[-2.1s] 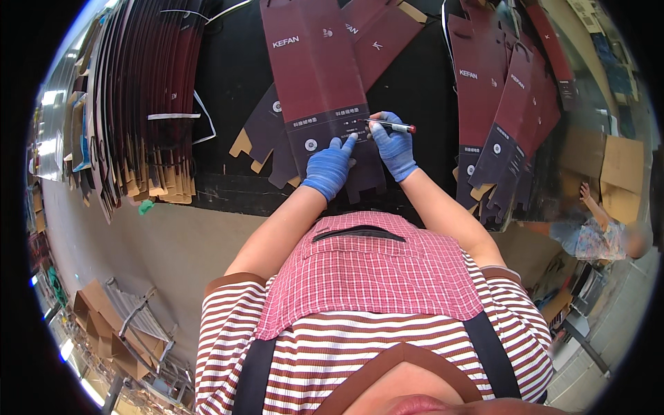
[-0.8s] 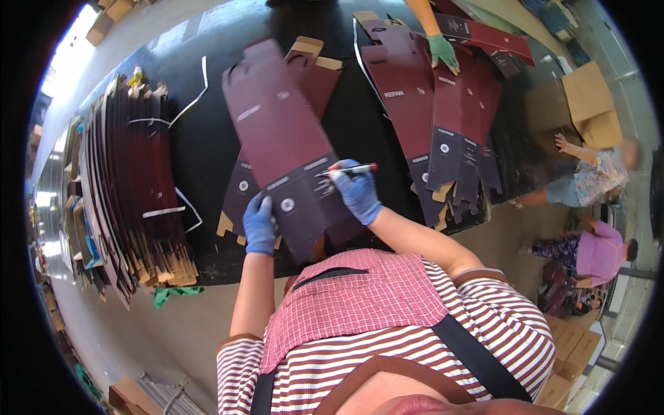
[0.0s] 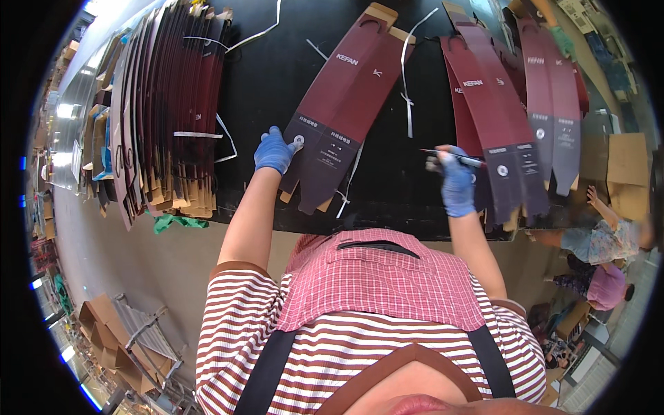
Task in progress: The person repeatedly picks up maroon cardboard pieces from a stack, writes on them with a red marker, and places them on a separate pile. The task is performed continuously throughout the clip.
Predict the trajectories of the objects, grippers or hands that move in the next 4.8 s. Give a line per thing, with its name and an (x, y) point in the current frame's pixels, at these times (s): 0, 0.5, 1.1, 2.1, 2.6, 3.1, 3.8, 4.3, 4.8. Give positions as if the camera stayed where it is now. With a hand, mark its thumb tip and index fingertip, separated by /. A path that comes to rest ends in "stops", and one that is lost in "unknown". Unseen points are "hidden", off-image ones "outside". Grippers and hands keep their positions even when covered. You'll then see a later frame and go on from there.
red marker: (459, 159) (376, 154) (388, 153) (385, 139) (365, 134) (370, 134) (400, 128) (552, 198) (476, 153)
maroon KEFAN cardboard piece: (340, 106) (340, 116) (341, 116) (316, 106) (318, 107) (315, 108) (348, 110) (499, 129) (506, 115)
left hand: (301, 140)/(276, 135) (310, 159)/(283, 154) (309, 157)/(283, 154) (332, 175)/(328, 157) (339, 182)/(334, 160) (338, 182)/(334, 161) (316, 155)/(314, 161) (406, 154)/(404, 141) (132, 146)/(115, 155)
right hand: (443, 153)/(439, 150) (360, 156)/(361, 150) (367, 151)/(368, 149) (365, 138)/(364, 134) (348, 138)/(351, 132) (352, 135)/(354, 130) (386, 127)/(383, 128) (547, 183)/(542, 178) (466, 148)/(464, 144)

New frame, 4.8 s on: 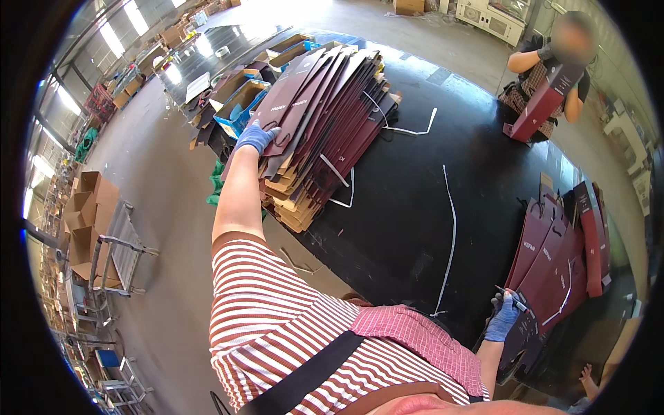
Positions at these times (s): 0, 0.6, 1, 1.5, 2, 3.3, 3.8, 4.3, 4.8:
red marker: (513, 299) (500, 285) (496, 283) (493, 277) (488, 272) (512, 289) (564, 348) (512, 268) (463, 291)
maroon KEFAN cardboard piece: (285, 95) (282, 98) (280, 98) (268, 107) (269, 109) (279, 82) (421, 196) (454, 199) (445, 213)
left hand: (279, 130)/(256, 120) (280, 125)/(271, 123) (275, 121)/(270, 112) (250, 124)/(236, 129) (244, 139)/(229, 146) (265, 126)/(260, 118) (340, 127)/(345, 126) (417, 239)/(426, 231) (390, 263)/(398, 252)
right hand: (507, 292)/(508, 289) (491, 279)/(492, 276) (487, 277)/(488, 275) (482, 271)/(484, 268) (476, 266)/(478, 264) (506, 281)/(503, 278) (567, 336)/(567, 329) (505, 260)/(505, 258) (454, 284)/(452, 282)

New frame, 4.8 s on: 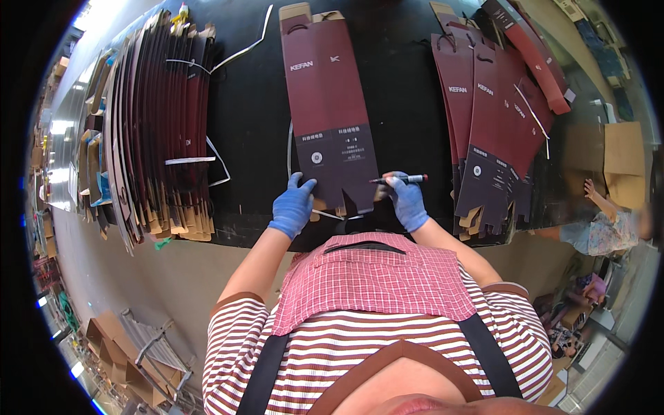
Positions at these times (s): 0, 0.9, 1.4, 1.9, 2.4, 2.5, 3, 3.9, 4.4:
red marker: (405, 178) (382, 149) (395, 148) (355, 132) (359, 134) (353, 134) (342, 138) (488, 151) (512, 165)
maroon KEFAN cardboard piece: (330, 109) (331, 121) (331, 120) (299, 118) (290, 124) (291, 124) (291, 125) (395, 92) (466, 118)
left hand: (309, 196)/(311, 180) (356, 188)/(351, 160) (355, 187)/(350, 160) (322, 185)/(303, 156) (278, 188)/(278, 186) (280, 188)/(279, 186) (280, 190)/(278, 188) (391, 199)/(389, 187) (129, 177)/(118, 177)
right hand: (390, 177)/(387, 176) (365, 151)/(367, 146) (376, 147)/(376, 144) (349, 131)/(337, 129) (337, 137)/(337, 134) (331, 140)/(332, 136) (324, 146)/(324, 142) (472, 141)/(465, 137) (503, 156)/(498, 153)

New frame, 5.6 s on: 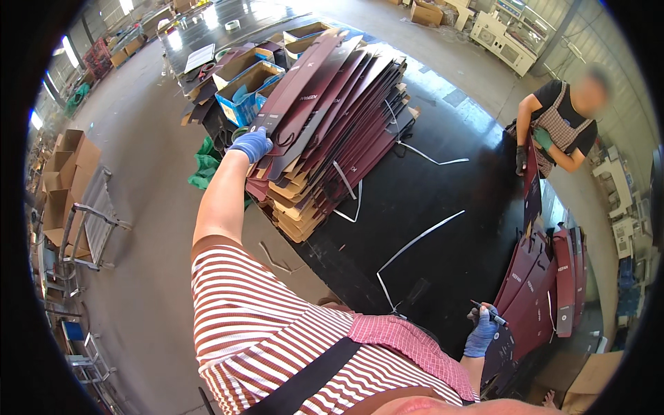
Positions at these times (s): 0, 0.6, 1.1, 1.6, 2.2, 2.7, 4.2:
red marker: (492, 314) (481, 312) (475, 332) (474, 345) (448, 309) (445, 307) (455, 292)
maroon KEFAN cardboard piece: (296, 88) (380, 42) (462, 259) (446, 258) (440, 262) (439, 261) (438, 244)
left hand: (270, 139)/(263, 132) (408, 169)/(411, 168) (439, 302)/(439, 303) (398, 276)/(396, 271) (393, 287)/(390, 277) (393, 287)/(390, 277) (414, 303)/(427, 287)
right hand: (484, 307)/(484, 304) (472, 306)/(472, 302) (471, 328)/(468, 325) (470, 334)/(470, 330) (438, 300)/(440, 299) (437, 300)/(439, 299) (446, 285)/(447, 283)

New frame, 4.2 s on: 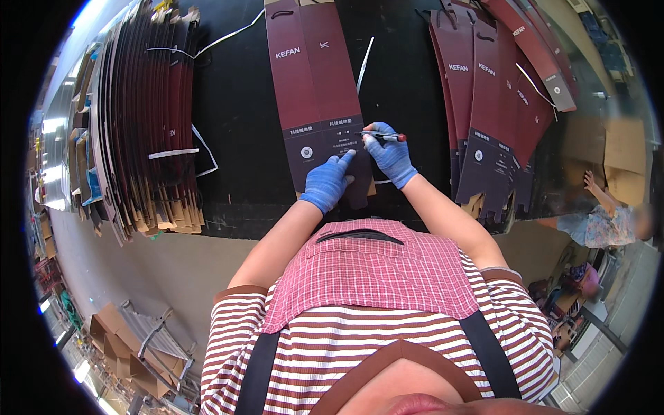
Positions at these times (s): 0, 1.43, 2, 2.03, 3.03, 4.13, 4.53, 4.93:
red marker: (384, 136) (416, 160) (482, 232) (475, 236) (489, 195) (479, 205) (480, 213) (481, 219)
maroon KEFAN cardboard piece: (319, 102) (333, 93) (470, 110) stops
knotted white plastic strap: (364, 64) (364, 64) (364, 64) (364, 64) (364, 64) (364, 64) (348, 136) (347, 113)
left hand: (350, 179)/(351, 151) (311, 147)/(308, 149) (380, 191)/(380, 183) (372, 192)/(372, 184) (377, 205)/(376, 197) (363, 194)/(363, 183) (372, 183)/(365, 164) (341, 164)/(333, 163)
right hand: (365, 138)/(366, 132) (401, 158)/(399, 151) (484, 221)/(486, 213) (478, 225)/(480, 217) (485, 192)/(495, 189) (476, 196)/(484, 191) (474, 205)/(484, 197) (476, 210)/(484, 201)

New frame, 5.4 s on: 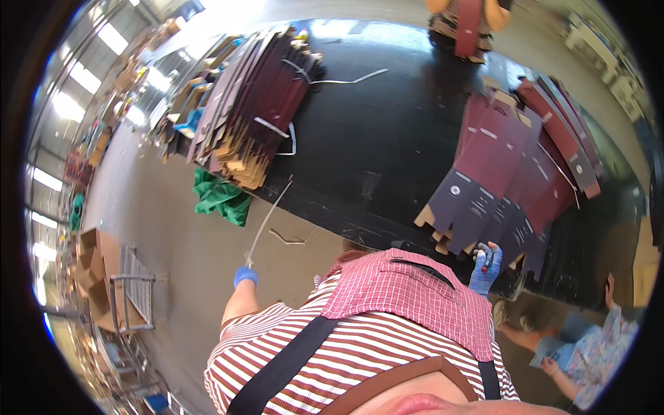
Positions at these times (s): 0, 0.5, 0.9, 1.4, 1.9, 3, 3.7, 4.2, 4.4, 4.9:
red marker: (487, 261) (454, 216) (403, 190) (389, 192) (385, 185) (420, 211) (437, 201) (411, 113) (403, 145) (446, 133)
maroon KEFAN cardboard piece: hidden (222, 103) (220, 103) (232, 100) (230, 86) (338, 139) (319, 141) (342, 113) (353, 132) (396, 88)
maroon KEFAN cardboard piece: hidden hidden (201, 92) (201, 92) (232, 106) (382, 154) stops
knotted white plastic strap: (266, 220) (264, 282) hidden hidden hidden hidden hidden hidden hidden hidden
left hand: (250, 273)/(247, 274) (224, 206)/(226, 210) (196, 132)/(195, 134) (215, 124)/(214, 132) (213, 104)/(219, 100) (303, 162)/(310, 160) (282, 167)/(289, 165) (244, 145)/(253, 139) (221, 119)/(227, 107) (325, 136)/(330, 118)
right hand: (481, 252)/(488, 243) (445, 207)/(450, 198) (393, 179)/(398, 172) (381, 182)/(387, 176) (375, 178)/(381, 170) (406, 203)/(412, 199) (427, 194)/(432, 193) (402, 111)/(411, 92) (396, 134)/(399, 119) (424, 119)/(435, 115)

